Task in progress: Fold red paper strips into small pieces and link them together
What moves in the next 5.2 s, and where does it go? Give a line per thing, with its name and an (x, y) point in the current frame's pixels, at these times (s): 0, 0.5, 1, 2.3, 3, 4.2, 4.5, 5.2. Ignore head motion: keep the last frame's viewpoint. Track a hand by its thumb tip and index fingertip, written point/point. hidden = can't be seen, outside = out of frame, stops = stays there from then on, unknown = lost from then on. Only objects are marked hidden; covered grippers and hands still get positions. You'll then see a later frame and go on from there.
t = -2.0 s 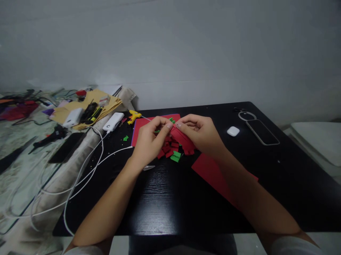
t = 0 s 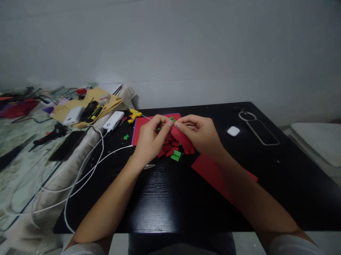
left hand: (173, 123)/(172, 126) (174, 124)/(172, 128) (174, 124)/(172, 128) (173, 126)/(170, 118) (171, 121)/(170, 122) (176, 129)/(178, 119) (175, 128)/(178, 120) (173, 127)/(177, 122)
right hand: (174, 125)/(174, 125) (175, 125)/(176, 127) (176, 126)/(178, 127) (178, 123)/(180, 121) (178, 121)/(181, 122) (180, 125)/(179, 119) (180, 125)/(178, 120) (180, 124)/(178, 123)

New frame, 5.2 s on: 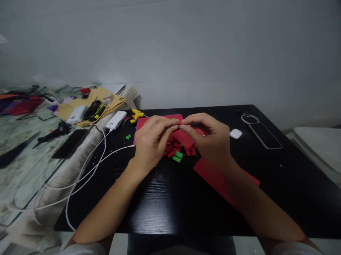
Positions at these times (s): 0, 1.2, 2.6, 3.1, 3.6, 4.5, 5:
right hand: (184, 125)/(182, 124) (182, 125)/(183, 115) (182, 126)/(179, 122) (180, 128)/(181, 125) (181, 127)/(181, 126) (184, 120)/(177, 136) (180, 128)/(177, 128)

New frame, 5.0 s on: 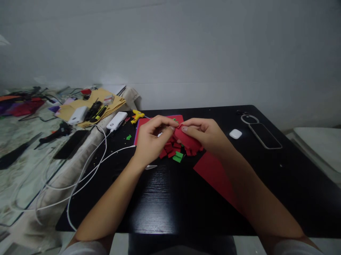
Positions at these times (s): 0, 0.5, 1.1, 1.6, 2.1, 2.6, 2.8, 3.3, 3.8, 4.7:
left hand: (174, 127)/(178, 126) (174, 127)/(179, 128) (175, 125)/(177, 126) (177, 126)/(176, 128) (178, 128)/(176, 129) (180, 130)/(179, 132) stops
right hand: (180, 128)/(177, 129) (181, 123)/(177, 130) (180, 125)/(180, 130) (179, 125)/(179, 130) (179, 125)/(179, 130) (180, 129)/(181, 131) (180, 129)/(181, 130) (181, 125)/(181, 131) (180, 128)/(180, 131) (182, 130)/(184, 133)

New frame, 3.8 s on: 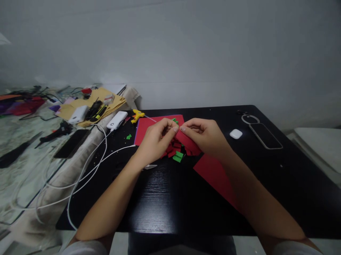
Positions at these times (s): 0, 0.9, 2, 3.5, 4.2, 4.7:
long red paper strip: (186, 142) (186, 141) (178, 138) (176, 138) (175, 141) (175, 141)
right hand: (180, 128)/(180, 131) (182, 130)/(184, 133) (181, 129)/(181, 124) (179, 126)/(179, 130) (180, 125)/(180, 128) (180, 128)/(180, 126)

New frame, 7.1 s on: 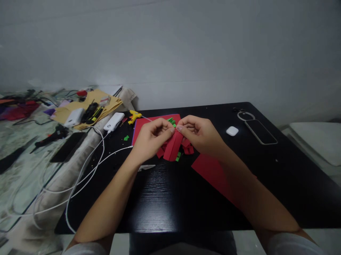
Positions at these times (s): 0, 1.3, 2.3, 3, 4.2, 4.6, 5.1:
long red paper strip: (173, 145) (179, 135) (180, 136) (177, 135) (174, 136) stops
left hand: (175, 129)/(174, 132) (172, 124)/(170, 127) (175, 127)/(173, 121) (173, 124)/(171, 126) unknown
right hand: (177, 127)/(177, 130) (176, 125)/(178, 121) (176, 125)/(177, 121) (178, 123)/(179, 123) (180, 130)/(173, 117) stops

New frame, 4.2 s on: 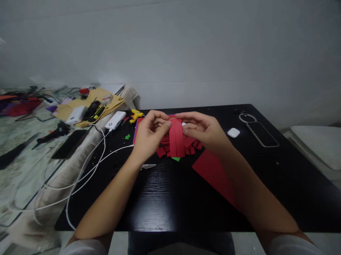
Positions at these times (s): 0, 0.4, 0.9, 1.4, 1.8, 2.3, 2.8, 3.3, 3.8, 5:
long red paper strip: (176, 136) (176, 136) (176, 136) (174, 138) (179, 139) (179, 126) (177, 129) (180, 160) (177, 160) (175, 158)
right hand: (182, 130)/(176, 116) (183, 131)/(176, 117) (182, 133)/(176, 117) (181, 133)/(176, 120) (179, 127)/(178, 121) (180, 123)/(182, 118) (176, 130)/(179, 125) (179, 158)/(176, 157) (180, 162)/(177, 156) (179, 160)/(180, 154)

